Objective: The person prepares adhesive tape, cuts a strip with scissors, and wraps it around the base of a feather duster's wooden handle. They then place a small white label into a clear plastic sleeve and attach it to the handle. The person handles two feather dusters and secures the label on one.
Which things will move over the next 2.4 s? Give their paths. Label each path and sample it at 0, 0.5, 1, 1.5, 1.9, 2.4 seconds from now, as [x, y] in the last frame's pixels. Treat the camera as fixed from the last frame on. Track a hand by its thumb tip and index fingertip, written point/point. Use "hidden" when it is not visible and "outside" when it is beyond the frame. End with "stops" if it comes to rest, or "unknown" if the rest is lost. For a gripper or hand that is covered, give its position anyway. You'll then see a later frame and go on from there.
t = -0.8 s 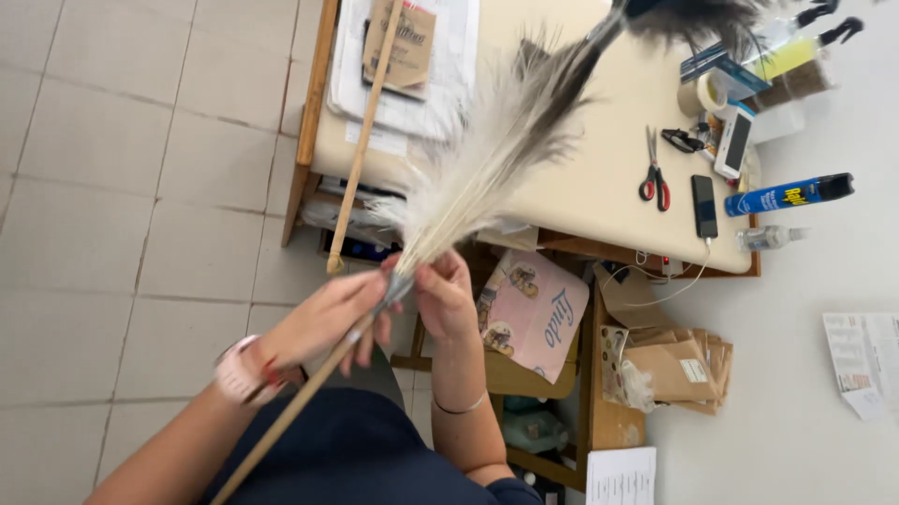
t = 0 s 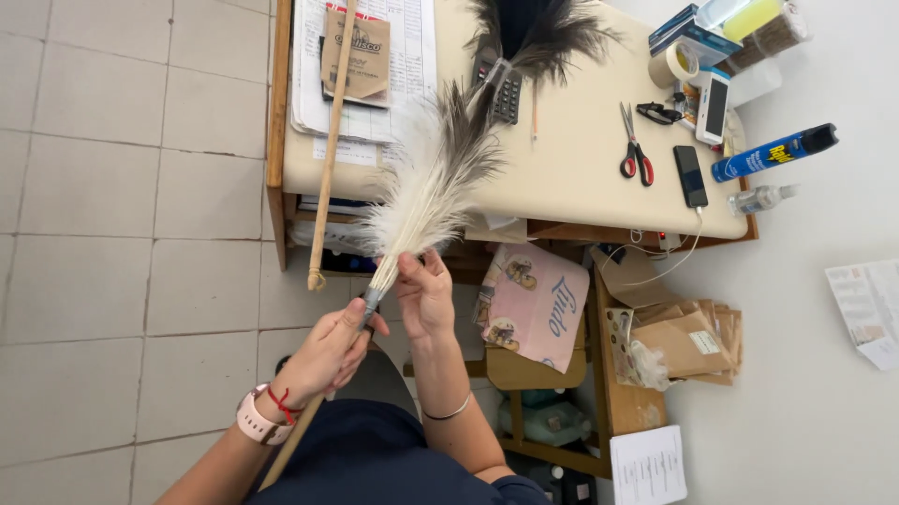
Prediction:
white and dark feather duster with wooden handle: [407, 224] [413, 225] [431, 239] [442, 253] [442, 235] [463, 194]
left hand: [359, 298]/[391, 332] [356, 306]/[387, 353] [371, 321]/[373, 370] [380, 334]/[374, 381] [376, 322]/[372, 369] [399, 276]/[394, 321]
right hand: [401, 256]/[411, 235] [410, 269]/[374, 257] [426, 271]/[395, 265] [454, 260]/[426, 251] [457, 235]/[431, 225] [479, 184]/[459, 175]

